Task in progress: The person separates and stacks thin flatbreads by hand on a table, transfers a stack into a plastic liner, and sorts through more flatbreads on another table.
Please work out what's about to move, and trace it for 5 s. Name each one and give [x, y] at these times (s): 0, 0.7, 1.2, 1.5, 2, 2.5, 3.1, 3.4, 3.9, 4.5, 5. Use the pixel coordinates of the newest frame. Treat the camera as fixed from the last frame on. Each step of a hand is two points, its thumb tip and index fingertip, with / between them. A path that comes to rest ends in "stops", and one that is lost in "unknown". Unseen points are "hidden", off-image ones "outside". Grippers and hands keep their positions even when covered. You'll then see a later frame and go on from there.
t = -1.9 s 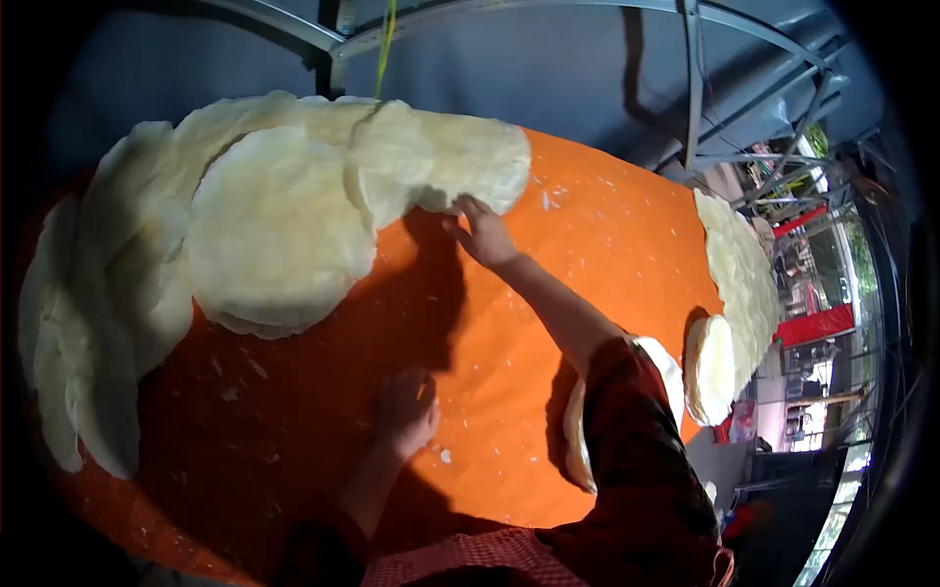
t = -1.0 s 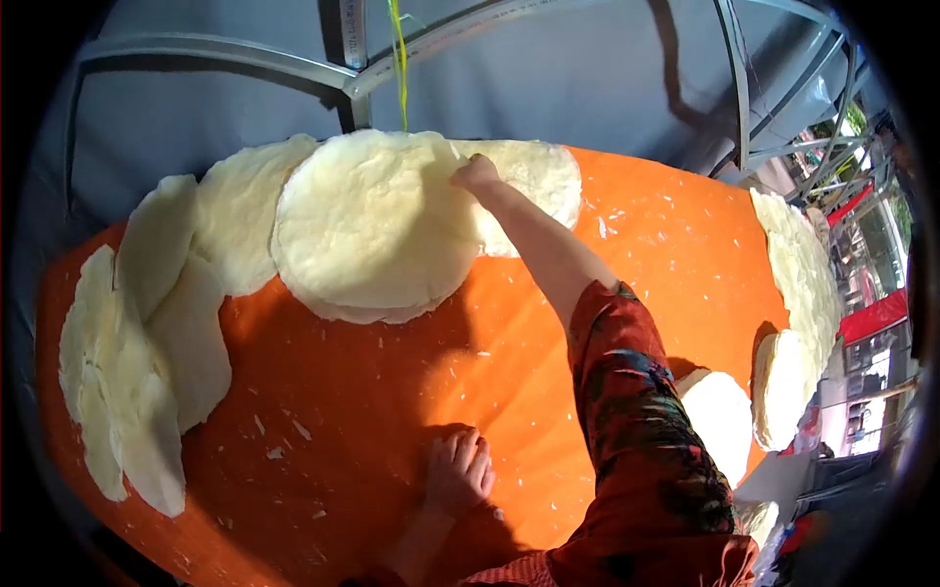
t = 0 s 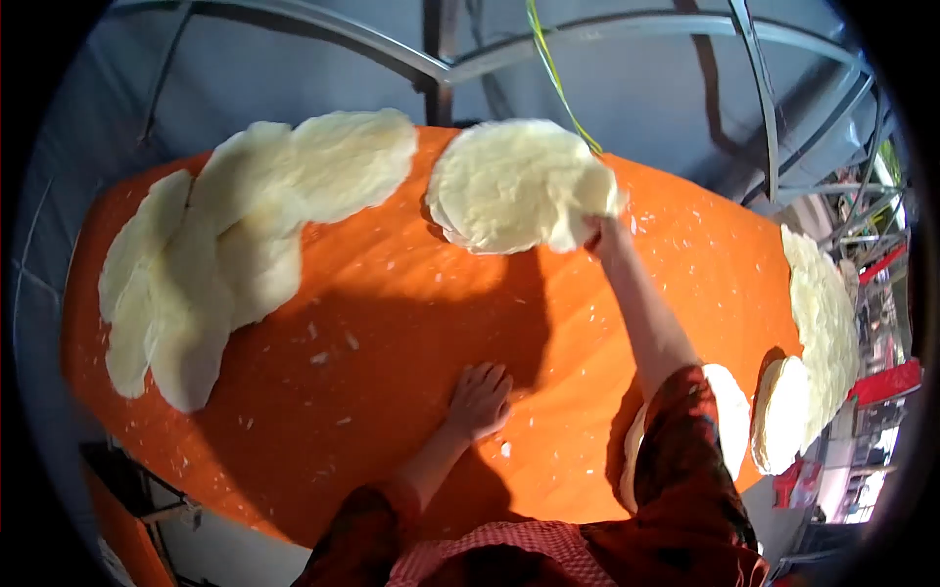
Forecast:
small bunch of thin flatbreads: [520, 185] [449, 418] [470, 383] [470, 383] [470, 383] [470, 383] hidden hidden hidden hidden hidden
small bunch of thin flatbreads: [250, 169] [250, 169] [245, 173] [229, 187] [255, 226] [354, 162] [445, 380] [273, 432] [248, 372] stops
large stack of thin flatbreads: hidden [137, 336] [137, 336] [137, 336] [137, 336] [137, 336] [137, 336] [137, 336] [141, 343] [80, 293] [130, 273]
left hand: [504, 398]/[507, 379] [242, 392]/[238, 389] [250, 387]/[247, 384] [250, 388]/[245, 384] [253, 387]/[250, 383] [254, 387]/[251, 382] [244, 393]/[239, 389] [191, 421]/[187, 422] [116, 411]/[114, 412] stops
right hand: [585, 215]/[591, 213] [431, 406]/[454, 394] [245, 166]/[253, 166] [230, 187]/[235, 182] [280, 208]/[286, 202] [403, 155]/[411, 152] [520, 461]/[555, 440] [282, 429]/[290, 422] [134, 306]/[140, 303] [70, 250]/[74, 246] [134, 246]/[144, 243]

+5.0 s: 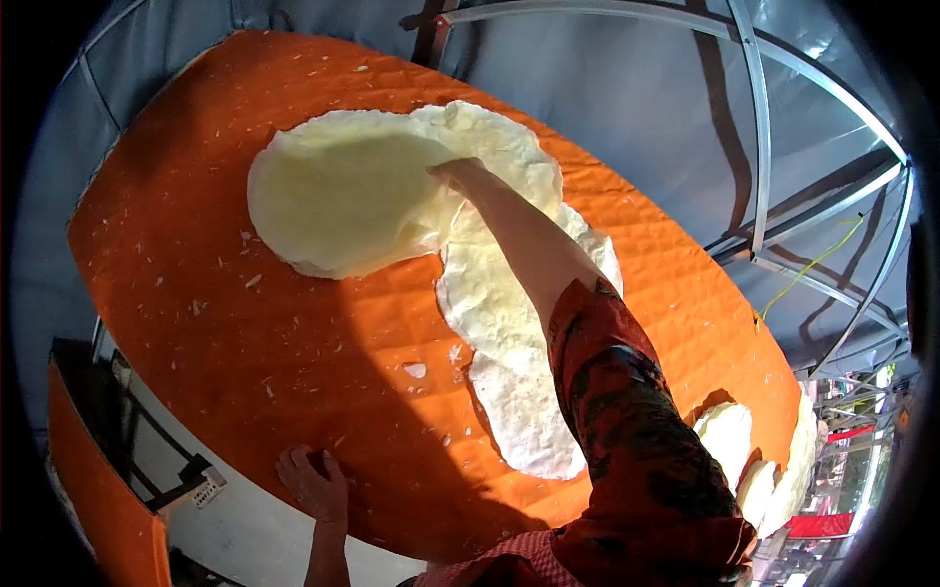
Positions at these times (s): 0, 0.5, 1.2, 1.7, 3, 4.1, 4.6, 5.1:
large stack of thin flatbreads: [355, 191] [442, 186] [491, 257] [491, 269] [563, 368] [607, 448] stops
single thin round flatbread: [327, 188] [327, 188] [327, 188] [327, 188] [327, 188] [350, 197] [350, 214] [561, 368]
left hand: [323, 456]/[308, 453] [318, 454]/[305, 455] [325, 453]/[309, 453] [329, 455]/[314, 456] [578, 461]/[584, 439] [370, 288]/[365, 276] [296, 272]/[297, 270] [604, 498]/[605, 476]
right hand: [431, 171]/[439, 175] [541, 187]/[549, 189] [595, 279]/[595, 272] [598, 260]/[596, 254] [653, 405]/[646, 402] [655, 516]/[671, 500] [660, 533]/[670, 517] [661, 535]/[676, 515]

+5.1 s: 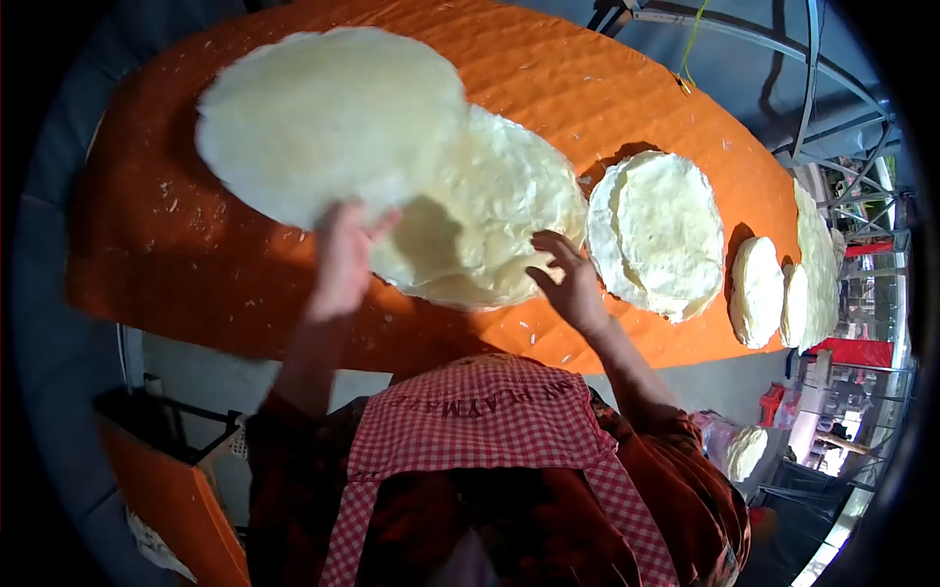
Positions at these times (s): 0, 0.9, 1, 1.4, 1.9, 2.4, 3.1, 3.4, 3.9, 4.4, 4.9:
large stack of thin flatbreads: [492, 213] [458, 215] [452, 218] [453, 201] [460, 218] [469, 213] [468, 211] [471, 212] [481, 209] [484, 210] [490, 209]
single thin round flatbread: [332, 129] [432, 95] [432, 140] [425, 193] hidden hidden hidden hidden hidden hidden hidden
left hand: [360, 203]/[360, 184] [352, 253]/[351, 255] [364, 250]/[364, 253] [365, 244]/[367, 240] [352, 240]/[351, 236] [389, 280]/[381, 276] [400, 275]/[401, 266] [432, 282]/[426, 263] [412, 285]/[404, 281] [420, 280]/[427, 272] [422, 296]/[426, 293]
right hand: [531, 271]/[535, 237] [509, 127]/[495, 112] [444, 205]/[429, 192] [402, 256]/[399, 234] [479, 119]/[453, 110] [480, 268]/[466, 261] [423, 292]/[436, 257] [489, 165]/[486, 161] [495, 267]/[481, 263] [467, 298]/[475, 277] [549, 238]/[531, 229]

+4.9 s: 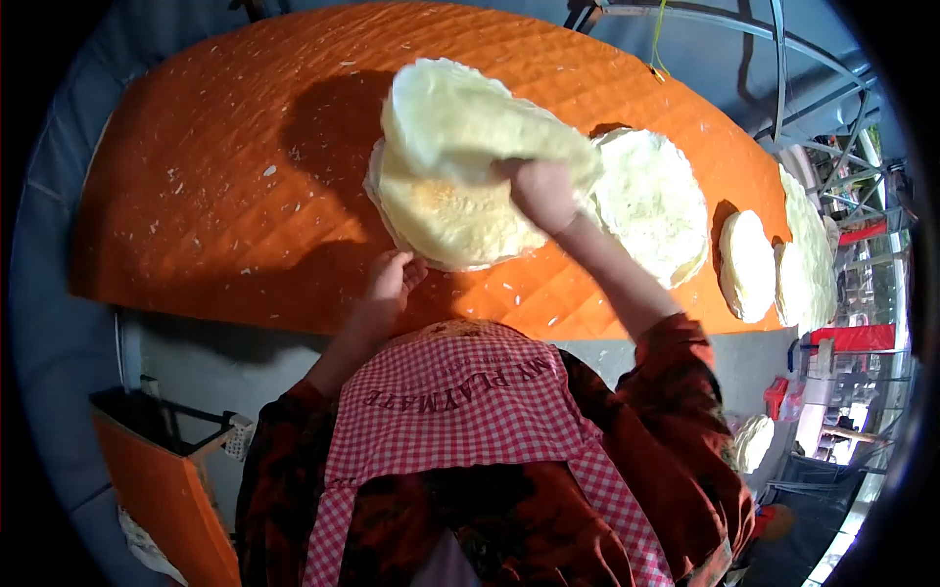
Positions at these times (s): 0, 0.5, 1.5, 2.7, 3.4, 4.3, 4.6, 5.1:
left hand: [406, 252]/[410, 250] [422, 255]/[429, 254] [431, 256]/[436, 250] [431, 237]/[431, 232] [414, 231]/[415, 226] [390, 199]/[401, 195] [407, 205]/[400, 192] [432, 225]/[431, 215]
right hand: [516, 175]/[499, 168] [480, 241]/[473, 234] [494, 200]/[487, 193] [480, 226]/[482, 203] [474, 212]/[470, 205] [475, 203]/[480, 191] [475, 206]/[481, 198] [468, 225]/[470, 208]

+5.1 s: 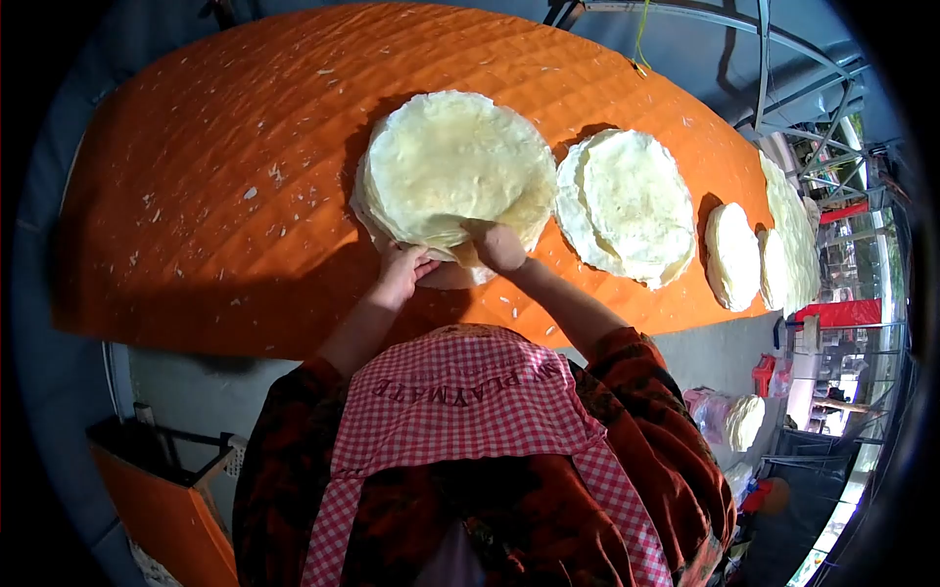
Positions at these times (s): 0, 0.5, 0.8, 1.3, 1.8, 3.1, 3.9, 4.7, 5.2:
large stack of thin flatbreads: [455, 183] [458, 181] [454, 182] [455, 180] [454, 183] outside [508, 60] [449, 186] [450, 199]
left hand: [425, 244]/[423, 233] [426, 239]/[418, 227] [422, 239]/[408, 227] [421, 245]/[399, 230] [426, 246]/[398, 231] [423, 253]/[406, 235] [419, 262]/[420, 258] [412, 255]/[412, 249] [401, 256]/[388, 242]
right hand: [463, 242]/[464, 225] [451, 255]/[461, 218] [447, 252]/[453, 219] [457, 233]/[459, 219] [491, 143]/[490, 131] outside [559, 52]/[540, 43] [433, 261]/[446, 237] [438, 292]/[429, 257]

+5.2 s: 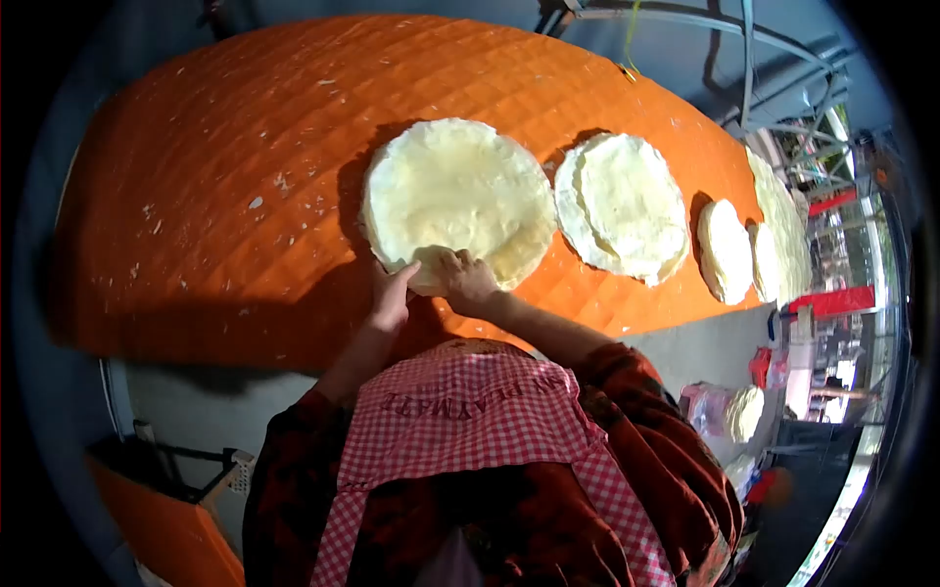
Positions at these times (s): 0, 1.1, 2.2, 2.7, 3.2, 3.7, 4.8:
large stack of thin flatbreads: [458, 205] [446, 227] [407, 237] [414, 233] [405, 232] [396, 238] [416, 233]
left hand: [413, 262]/[398, 248] [375, 270]/[375, 265] [339, 270]/[336, 260] [333, 249]/[326, 246] [321, 253]/[320, 252] [321, 252]/[320, 251] [338, 269]/[325, 251]
right hand: [448, 296]/[438, 262] [507, 252]/[510, 197] [488, 206]/[482, 204] [491, 208]/[508, 193] [405, 183]/[414, 159] [366, 161]/[363, 149] [495, 223]/[502, 225]

